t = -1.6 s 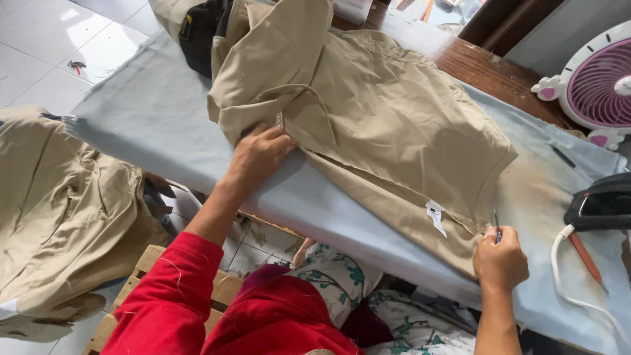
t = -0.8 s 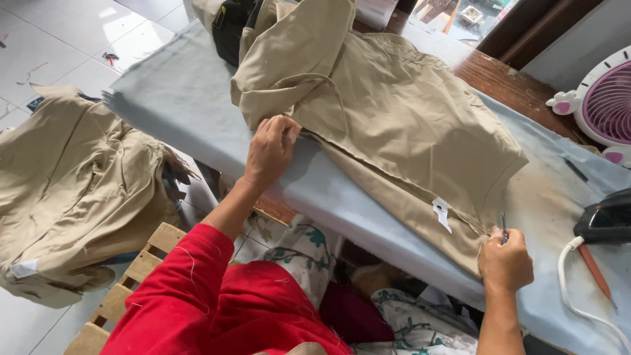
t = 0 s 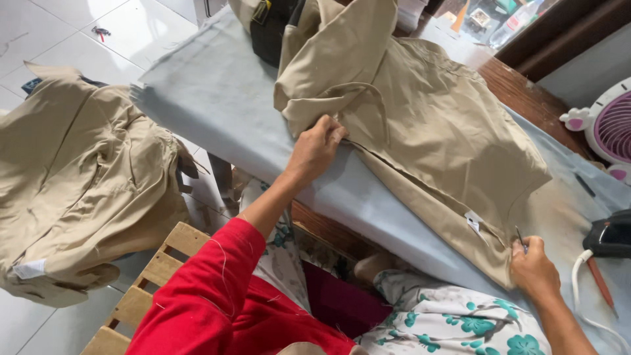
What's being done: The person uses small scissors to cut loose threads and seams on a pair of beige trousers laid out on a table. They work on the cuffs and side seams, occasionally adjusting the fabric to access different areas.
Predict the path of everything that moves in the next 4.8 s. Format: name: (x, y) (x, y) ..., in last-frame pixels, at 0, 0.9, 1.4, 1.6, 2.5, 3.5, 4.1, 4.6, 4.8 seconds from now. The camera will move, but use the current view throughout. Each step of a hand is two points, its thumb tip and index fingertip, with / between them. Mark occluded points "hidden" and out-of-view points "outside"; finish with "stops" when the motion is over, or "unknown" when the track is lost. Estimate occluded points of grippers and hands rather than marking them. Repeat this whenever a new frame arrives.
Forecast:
beige garment with black lining: (399, 113) (388, 109) (398, 101) (397, 95) (399, 94) (397, 88) (393, 91) (390, 84) (393, 82)
small black thread snips: (522, 241) (517, 250) (411, 168) (370, 136) (353, 148) (357, 141) (358, 148) (369, 150) (411, 114)
left hand: (341, 132)/(337, 135) (346, 132)/(338, 131) (349, 118)/(344, 121) (345, 116)/(342, 122) (350, 116)/(348, 124) (342, 129)/(335, 128) (338, 125)/(337, 126) (336, 106)/(318, 125) (333, 90)/(327, 129)
right hand: (516, 243)/(522, 247) (513, 251)/(522, 254) (465, 156)/(432, 157) (374, 140)/(363, 145) (355, 150)/(359, 160) (359, 145)/(361, 156) (356, 151)/(359, 156) (366, 158)/(365, 165) (396, 126)/(394, 133)

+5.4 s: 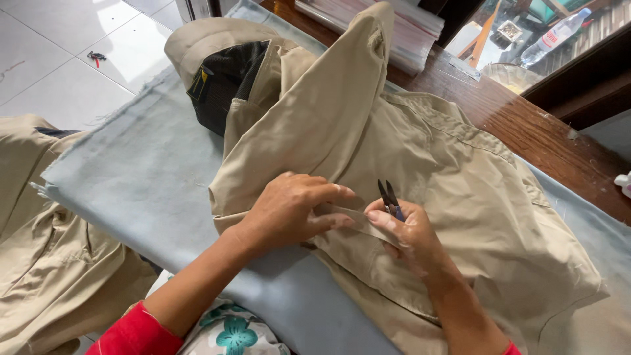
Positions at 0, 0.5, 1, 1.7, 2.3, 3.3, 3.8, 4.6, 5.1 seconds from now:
beige garment with black lining: (385, 173) (383, 172) (384, 172) (388, 174) (388, 174) (388, 177) (388, 180) (379, 184) (377, 183)
small black thread snips: (391, 201) (381, 212) (374, 213) (368, 220) (355, 265) (370, 218) (362, 231) (360, 220) (327, 200)
left hand: (344, 219)/(349, 198) (338, 196)/(337, 197) (340, 210)/(339, 208) (337, 213)/(336, 210) (337, 209)/(331, 208) (307, 194)/(311, 199) (299, 250)/(298, 229) (269, 230)/(266, 230) (274, 204)/(267, 202)
right hand: (371, 214)/(369, 214) (361, 224)/(360, 223) (355, 224)/(354, 225) (352, 225)/(351, 222) (353, 272)/(356, 251) (362, 222)/(362, 215) (344, 231)/(344, 229) (343, 222)/(342, 231) (310, 207)/(306, 216)

